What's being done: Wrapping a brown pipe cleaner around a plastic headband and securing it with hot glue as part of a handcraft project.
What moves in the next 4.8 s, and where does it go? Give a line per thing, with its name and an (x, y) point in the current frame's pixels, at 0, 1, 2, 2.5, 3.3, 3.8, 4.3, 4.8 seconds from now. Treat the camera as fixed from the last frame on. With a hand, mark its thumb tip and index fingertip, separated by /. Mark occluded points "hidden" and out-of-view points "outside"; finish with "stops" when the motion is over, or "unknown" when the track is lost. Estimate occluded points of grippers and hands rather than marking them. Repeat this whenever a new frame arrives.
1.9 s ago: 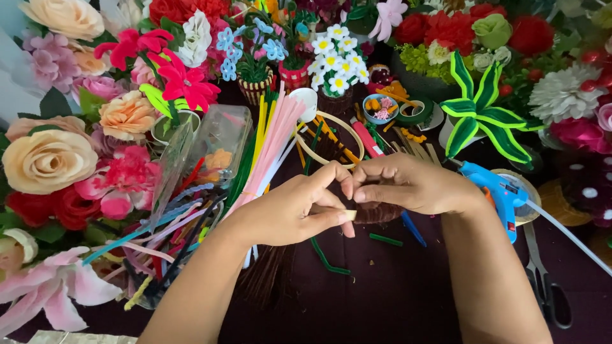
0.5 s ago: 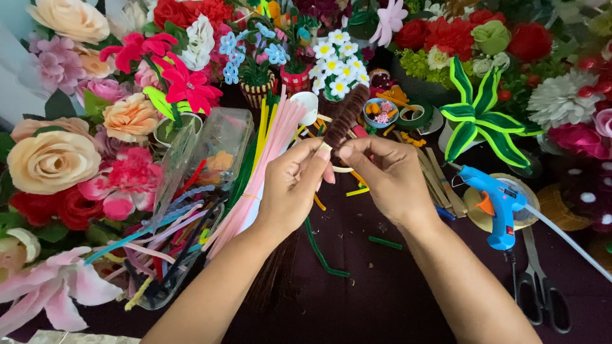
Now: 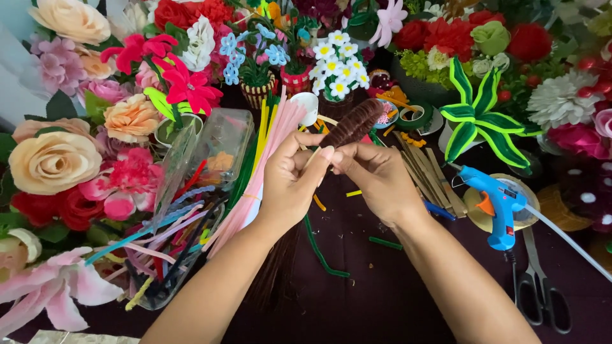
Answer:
headband wrapped in brown pipe cleaner: (356, 121) (362, 150) (377, 143) (371, 139) (375, 144) (376, 144) (380, 143) (387, 194)
left hand: (327, 156)/(329, 142) (331, 161)/(328, 159) (328, 157)/(335, 150) (326, 152)/(333, 146) (330, 154)/(336, 149) (332, 154)/(336, 150) (332, 155)/(337, 149) (339, 182)/(347, 182)
right hand: (330, 151)/(328, 164) (369, 140)/(357, 128) (360, 138)/(355, 130) (356, 146)/(353, 124) (357, 145)/(356, 131) (357, 141)/(354, 130) (358, 142)/(355, 131) (373, 148)/(356, 156)

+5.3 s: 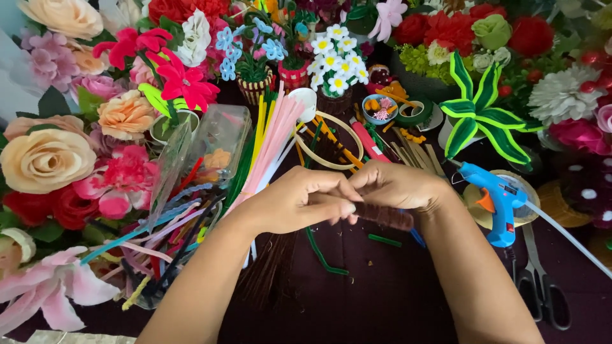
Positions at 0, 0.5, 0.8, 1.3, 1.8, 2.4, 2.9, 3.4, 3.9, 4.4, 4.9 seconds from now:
headband wrapped in brown pipe cleaner: (384, 215) (372, 215) (356, 202) (338, 172) (338, 153) (378, 103) (358, 104) (417, 141) (395, 111) (404, 118) (405, 108)
left hand: (350, 210)/(358, 209) (338, 208)/(346, 184) (335, 199)/(340, 177) (333, 171)/(329, 148) (327, 154)/(337, 152) (327, 145)/(330, 131) (331, 151)/(331, 132) (340, 165)/(343, 156) (326, 146)/(316, 126) (328, 151)/(329, 133) (335, 157)/(331, 128)
right hand: (348, 211)/(358, 217) (348, 196)/(340, 205) (349, 189)/(348, 193) (345, 179)/(342, 168) (340, 159)/(338, 159) (349, 161)/(362, 166) (336, 151)/(333, 151) (337, 155)/(331, 160) (333, 151)/(332, 148) (333, 147)/(334, 152) (333, 144)/(336, 141)

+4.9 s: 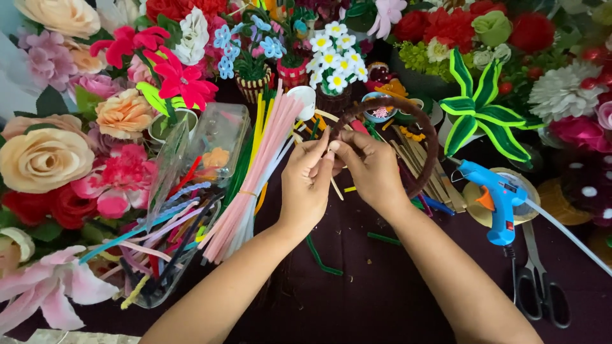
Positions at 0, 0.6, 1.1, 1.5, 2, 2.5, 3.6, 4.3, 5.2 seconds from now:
headband wrapped in brown pipe cleaner: (404, 105) (386, 140) (385, 146) (384, 143) (385, 143) (381, 143) (373, 147) (340, 141) (334, 54)
left hand: (334, 155)/(330, 126) (316, 159)/(326, 136) (318, 164)/(330, 140) (311, 162)/(325, 135) (317, 165)/(329, 137) (316, 163)/(328, 138) (317, 156)/(323, 142) (322, 145)/(329, 156) (300, 135)/(312, 137)
right hand: (331, 142)/(334, 140) (360, 144)/(359, 119) (351, 139)/(350, 133) (351, 137)/(352, 121) (352, 138)/(350, 128) (348, 140)/(345, 130) (349, 141)/(346, 137) (351, 133)/(345, 130) (332, 161)/(327, 160)

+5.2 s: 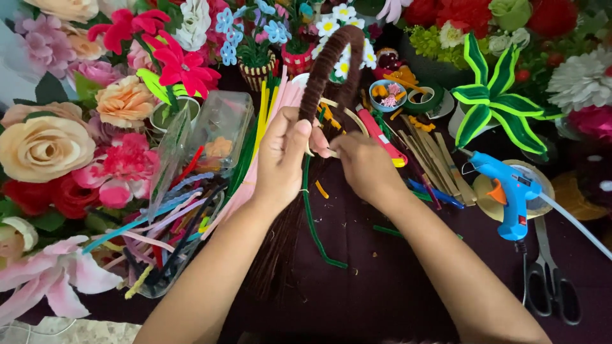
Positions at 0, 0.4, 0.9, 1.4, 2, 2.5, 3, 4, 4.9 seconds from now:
headband wrapped in brown pipe cleaner: (344, 36) (305, 76) (360, 85) (341, 89) (349, 55) (370, 76) (373, 88) (325, 65) (349, 89)
single brown pipe cleaner: hidden hidden (388, 94) outside (386, 97) (382, 90) (377, 97) (373, 109) hidden
left hand: (306, 123)/(319, 126) (313, 152)/(319, 158) (340, 172)/(340, 172) (312, 159)/(325, 152) (279, 124)/(279, 85) (289, 118)/(306, 97) (303, 126)/(319, 126) (297, 128)/(315, 124) (330, 156)/(345, 146)
right hand: (339, 152)/(334, 150) (325, 144)/(333, 147) (363, 83)/(366, 91) outside (391, 102)/(382, 100) (390, 101)/(390, 75) (384, 106)/(387, 89) (386, 112)/(372, 101) (497, 202)/(517, 211)

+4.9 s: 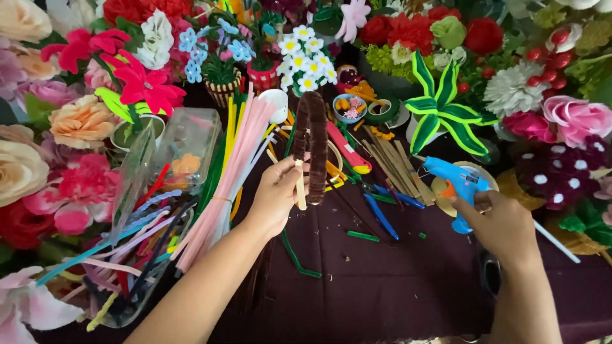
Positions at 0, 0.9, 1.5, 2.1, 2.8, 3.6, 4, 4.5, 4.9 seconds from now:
headband wrapped in brown pipe cleaner: (314, 103) (314, 101) (355, 109) (363, 114) (365, 115) (366, 116) (364, 114) (363, 111) (326, 100)
blue hot glue gun: (462, 182) (449, 179) (355, 188) (349, 191) (353, 190) (355, 191) (357, 191) (381, 190) (486, 186)
left hand: (300, 167)/(314, 157) (299, 165)/(311, 155) (311, 177)/(318, 159) (313, 179)/(317, 160) (313, 180)/(317, 160) (312, 179)/(317, 159) (312, 178)/(318, 157) (312, 174)/(322, 157) (303, 168)/(315, 162)
right hand: (453, 200)/(471, 207) (431, 208)/(427, 192) (356, 207)/(372, 212) (355, 216)/(370, 200) (356, 215)/(375, 200) (360, 216)/(376, 203) (362, 215)/(377, 211) (379, 216)/(390, 194) (483, 209)/(505, 242)

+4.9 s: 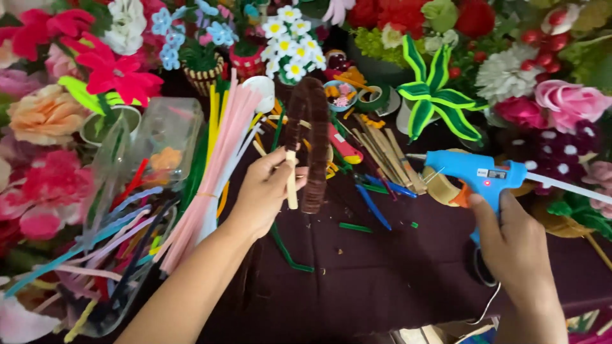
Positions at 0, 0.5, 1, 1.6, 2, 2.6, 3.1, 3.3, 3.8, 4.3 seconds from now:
headband wrapped in brown pipe cleaner: (314, 88) (306, 75) (269, 46) (296, 60) (310, 66) (312, 66) (320, 72) (321, 74) (329, 83) (323, 80)
blue hot glue gun: (480, 176) (464, 170) (459, 174) stops
left hand: (292, 161)/(303, 155) (273, 148)/(284, 155) (249, 141)/(250, 124) (260, 143)/(257, 130) (266, 143)/(264, 125) (269, 143)/(268, 124) (273, 143)/(273, 123) (275, 145)/(276, 124) (275, 148)/(278, 127) (275, 148)/(278, 129)
right hand: (476, 198)/(497, 231) (462, 184)/(480, 204) (363, 164)/(363, 151) (301, 118)/(304, 121) (274, 135)/(278, 133) (276, 132)/(280, 132) (277, 134)/(280, 135) (281, 133)/(282, 137) (284, 133)/(288, 141) (279, 137)/(284, 148)

